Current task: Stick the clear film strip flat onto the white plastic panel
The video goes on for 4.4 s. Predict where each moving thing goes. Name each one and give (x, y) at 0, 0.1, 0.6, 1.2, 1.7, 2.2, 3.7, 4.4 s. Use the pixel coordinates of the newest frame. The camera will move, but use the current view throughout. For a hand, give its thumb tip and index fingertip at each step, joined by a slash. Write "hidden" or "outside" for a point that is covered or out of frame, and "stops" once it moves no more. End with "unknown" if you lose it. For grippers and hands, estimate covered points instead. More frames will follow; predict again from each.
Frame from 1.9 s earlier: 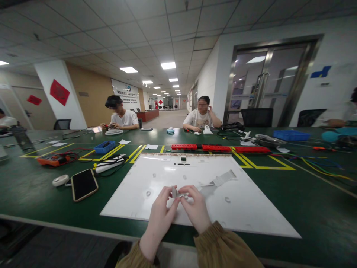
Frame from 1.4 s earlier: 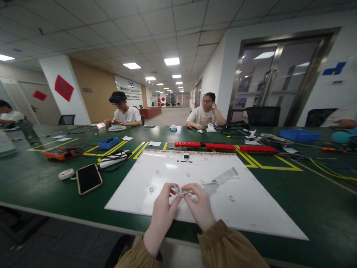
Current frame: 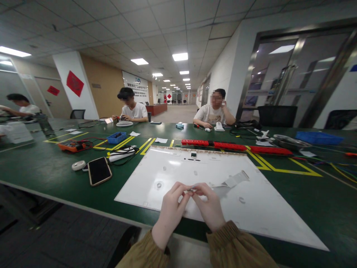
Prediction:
flat grey film ribbon strip with blue tip: (213, 188) (213, 189) (214, 191) (217, 192) (214, 192) (213, 191) (219, 194) (197, 189)
left hand: (188, 192)/(193, 193) (187, 192)/(193, 193) (185, 192)/(189, 194) (186, 193)/(191, 187) (185, 194)/(191, 195) (187, 198)/(199, 199) (191, 197)/(199, 192) (172, 187)/(171, 181)
right hand: (192, 192)/(191, 191) (192, 191)/(191, 190) (191, 191)/(189, 191) (191, 191)/(189, 192) (190, 193)/(189, 196) (194, 200)/(187, 197) (195, 195)/(192, 197) (200, 197)/(197, 185)

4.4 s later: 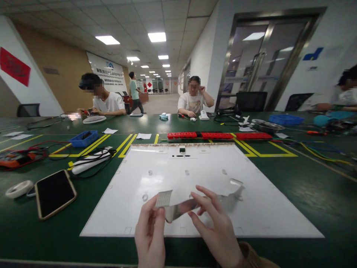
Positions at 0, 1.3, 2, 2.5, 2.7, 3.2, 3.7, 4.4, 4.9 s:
flat grey film ribbon strip with blue tip: (193, 203) (216, 221) (197, 242) (196, 249) (197, 249) (199, 247) (205, 247) (221, 238) (204, 196)
left hand: (160, 208)/(158, 197) (187, 222)/(189, 204) (182, 223)/(185, 198) (187, 233)/(192, 208) (188, 234)/(192, 207) (183, 228)/(188, 205) (181, 225)/(190, 215) (179, 221)/(185, 224) (178, 218)/(182, 225)
right hand: (197, 210)/(193, 196) (196, 203)/(195, 198) (184, 230)/(187, 219) (188, 221)/(193, 223) (190, 219)/(190, 219) (189, 225)/(184, 220) (186, 226)/(187, 221) (182, 219)/(189, 205) (182, 222)/(197, 234)

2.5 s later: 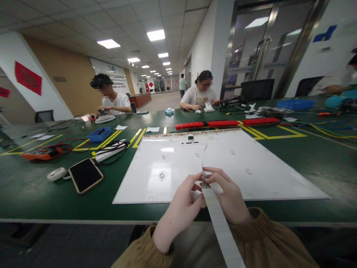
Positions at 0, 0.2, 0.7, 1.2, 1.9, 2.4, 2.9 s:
flat grey film ribbon strip with blue tip: (213, 205) (214, 205) (215, 204) (221, 203) (234, 194) (217, 165) (220, 169)
left hand: (204, 194)/(207, 175) (205, 196)/(207, 175) (200, 193)/(203, 174) (198, 190)/(206, 182) (196, 185)/(202, 187) (196, 183)/(199, 189) (196, 184)/(200, 189)
right hand: (204, 186)/(208, 187) (206, 185)/(206, 185) (206, 188)/(201, 185) (204, 188)/(203, 188) (199, 183)/(204, 176) (200, 185)/(212, 196) (199, 185)/(200, 187)

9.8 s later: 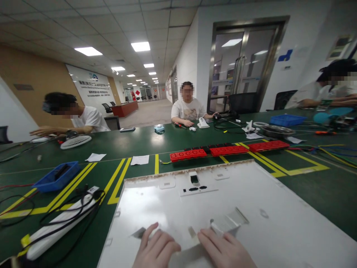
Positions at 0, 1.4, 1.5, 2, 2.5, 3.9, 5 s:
flat grey film ribbon strip with blue tip: (189, 243) (186, 243) (188, 248) (197, 264) (198, 266) (193, 252) (195, 252)
left hand: (172, 252)/(178, 252) (160, 250)/(173, 242) (163, 256)/(176, 247) outside/(189, 265) outside/(188, 266) (175, 261)/(187, 257) (179, 265)/(194, 255)
right hand: (216, 250)/(199, 236) (226, 226)/(220, 226) (223, 237)/(218, 233) (221, 265)/(211, 234) unknown

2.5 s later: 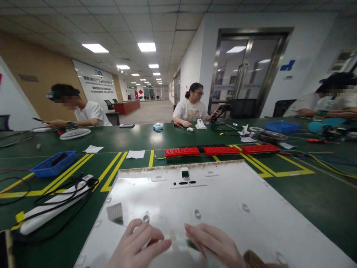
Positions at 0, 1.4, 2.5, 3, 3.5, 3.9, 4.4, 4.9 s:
flat grey film ribbon strip with blue tip: (176, 243) (175, 234) (177, 235) (175, 233) (175, 231) (175, 232) (175, 231) (171, 230)
left hand: (158, 251)/(167, 243) (157, 241)/(169, 238) (161, 245)/(176, 238) (157, 241)/(172, 233) (159, 244)/(174, 234) (159, 243)/(174, 234) (159, 244)/(173, 233) (156, 243)/(173, 233)

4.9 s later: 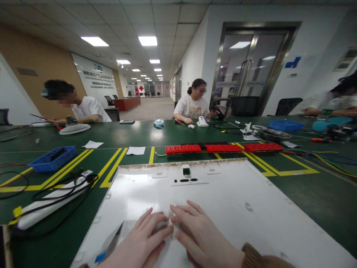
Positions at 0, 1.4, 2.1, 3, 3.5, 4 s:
flat grey film ribbon strip with blue tip: (172, 228) (168, 224) (168, 223) (169, 223) (169, 220) (167, 224)
left hand: (156, 240)/(174, 231) (167, 250)/(179, 248) (168, 253)/(176, 242) (169, 256)/(176, 243) (167, 254)/(176, 236) (168, 256)/(176, 242)
right hand: (178, 235)/(168, 211) (177, 235)/(167, 217) (180, 230)/(170, 203) (182, 226)/(170, 203) (180, 228)/(168, 208) (176, 227)/(166, 224)

